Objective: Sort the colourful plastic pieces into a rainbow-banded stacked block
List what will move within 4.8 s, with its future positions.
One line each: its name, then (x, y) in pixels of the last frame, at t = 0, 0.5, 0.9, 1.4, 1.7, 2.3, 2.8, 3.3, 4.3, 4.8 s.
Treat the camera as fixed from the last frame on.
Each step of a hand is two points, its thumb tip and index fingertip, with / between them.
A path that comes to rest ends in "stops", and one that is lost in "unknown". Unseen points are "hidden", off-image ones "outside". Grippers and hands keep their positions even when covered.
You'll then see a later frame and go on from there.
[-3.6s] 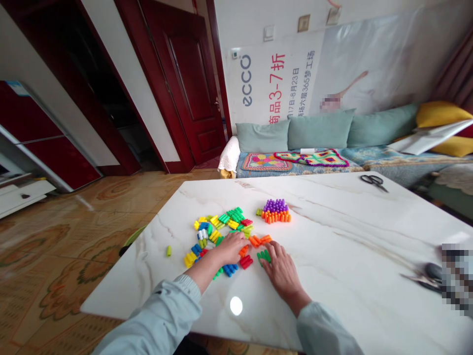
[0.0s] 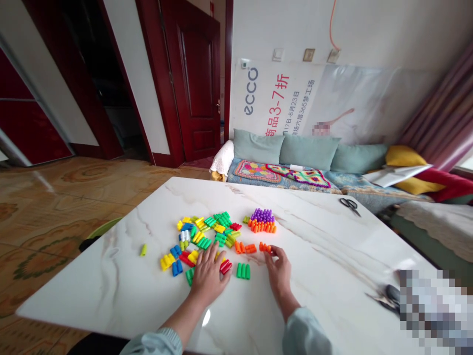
orange plastic piece: (265, 248) (268, 231) stops
orange plastic piece: (240, 248) (240, 248) (240, 248) (240, 248) (235, 247) (277, 244) (277, 240) (276, 236) (274, 231) (274, 231)
right hand: (267, 250)/(268, 249) (269, 234)/(270, 232) (264, 237)/(262, 238) (243, 252)/(243, 242) (233, 249)/(236, 246) (281, 239)/(276, 237) (273, 238)/(280, 238) (276, 236)/(278, 234) (259, 248)/(253, 243) (253, 246)/(251, 244)

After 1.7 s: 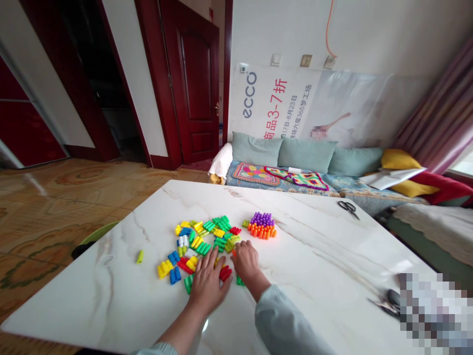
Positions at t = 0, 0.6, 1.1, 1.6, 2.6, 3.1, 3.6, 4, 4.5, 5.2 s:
orange plastic piece: (234, 252) (278, 249) (277, 244) (277, 241) (274, 236) stops
orange plastic piece: (251, 254) (251, 254) (251, 254) (251, 254) (251, 254) (252, 249) (254, 239) (253, 235) stops
left hand: (227, 274)/(226, 258) (226, 274)/(227, 258) (226, 274)/(226, 258) (227, 274)/(226, 258) (227, 274)/(226, 258) (227, 275)/(226, 258) (227, 275)/(226, 257) (227, 275)/(226, 257) (228, 274)/(226, 258) (222, 274)/(233, 268)
right hand: (233, 254)/(236, 251) (282, 244)/(276, 242) (273, 243)/(280, 242) (276, 241)/(278, 239) (259, 253)/(253, 248) (253, 251)/(251, 250) (259, 243)/(259, 240) (253, 247)/(249, 242) (250, 247)/(247, 235) (245, 289)/(237, 271)

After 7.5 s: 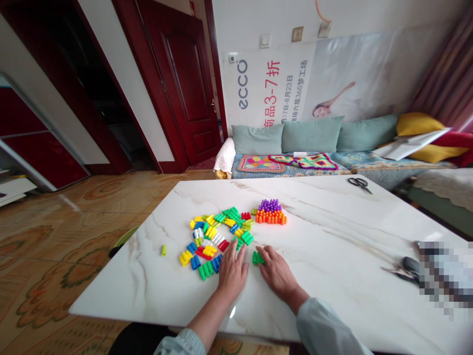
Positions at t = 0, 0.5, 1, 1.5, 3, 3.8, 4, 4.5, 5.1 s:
green plastic piece: (258, 257) (261, 256) (268, 259) (261, 259) (259, 223) stops
green plastic piece: (220, 217) (220, 217) (220, 217) (220, 217) (220, 217) (220, 217) (222, 216) (226, 213) (230, 210)
right hand: (262, 263)/(256, 250) (262, 258)/(265, 261) (267, 260)/(269, 260) (264, 261)/(260, 256) (262, 235)/(255, 228) (272, 261)/(267, 244) stops

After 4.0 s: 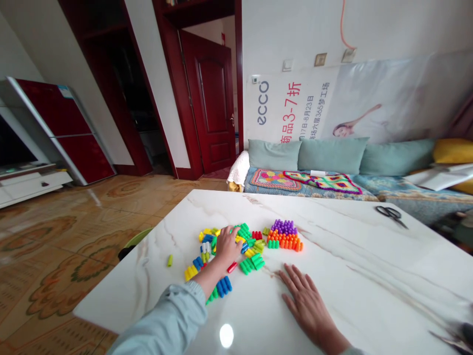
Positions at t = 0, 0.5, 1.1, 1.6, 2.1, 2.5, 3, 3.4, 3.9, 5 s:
green plastic piece: (247, 266) (247, 266) (247, 266) (264, 266) stops
green plastic piece: (244, 231) (246, 228) (244, 224) (258, 277) (266, 292) stops
green plastic piece: (231, 232) (236, 230) (241, 226) (255, 277) stops
green plastic piece: hidden hidden hidden (228, 235) (230, 235) (239, 228) (246, 234) (239, 262) (242, 280) (246, 284)
green plastic piece: hidden hidden (247, 235) (247, 235) (247, 235) (247, 235) (248, 236) (243, 259) hidden hidden
left hand: (240, 241)/(241, 229) (244, 238)/(250, 232) (241, 227)/(248, 225) (255, 283)/(269, 283) (230, 238)/(237, 230) (238, 233)/(243, 226) (244, 239)/(250, 235) (242, 265)/(244, 253) (235, 289)/(247, 268) (250, 291)/(250, 272)

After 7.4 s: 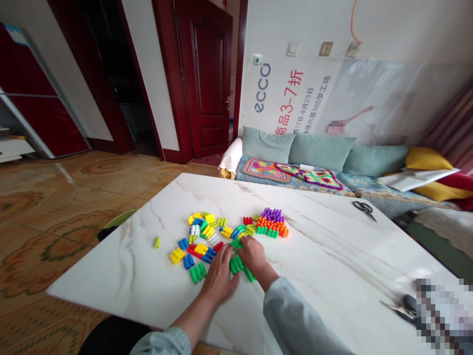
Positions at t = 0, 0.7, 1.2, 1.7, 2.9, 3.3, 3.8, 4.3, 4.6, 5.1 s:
green plastic piece: (237, 244) (240, 242) (243, 241) (289, 245) (286, 237) stops
right hand: (241, 248)/(240, 244) (232, 247)/(229, 242) (242, 242)/(239, 241) (288, 246)/(286, 243) (261, 248)/(257, 239) (245, 244)/(241, 234) (247, 226)/(245, 216) (244, 224)/(245, 213) (264, 239)/(259, 236) (251, 289)/(252, 269)

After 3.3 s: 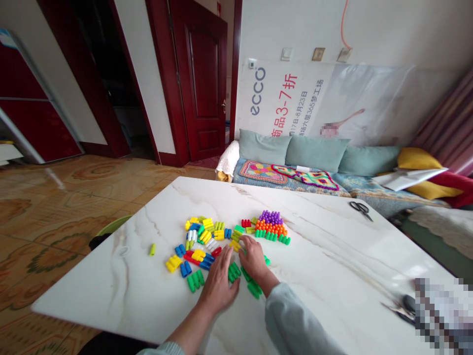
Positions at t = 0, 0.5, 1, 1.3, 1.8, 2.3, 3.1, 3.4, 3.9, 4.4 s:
green plastic piece: (254, 289) (254, 289) (254, 289) (254, 289) (253, 288) (272, 268) (261, 239) stops
right hand: (244, 249)/(240, 238) (246, 230)/(243, 219) (243, 228)/(243, 217) (263, 243)/(258, 240) (251, 296)/(251, 275) (269, 269)/(270, 270) (265, 247)/(260, 247) (262, 247)/(257, 244) (270, 267)/(261, 256) (291, 256)/(286, 245)

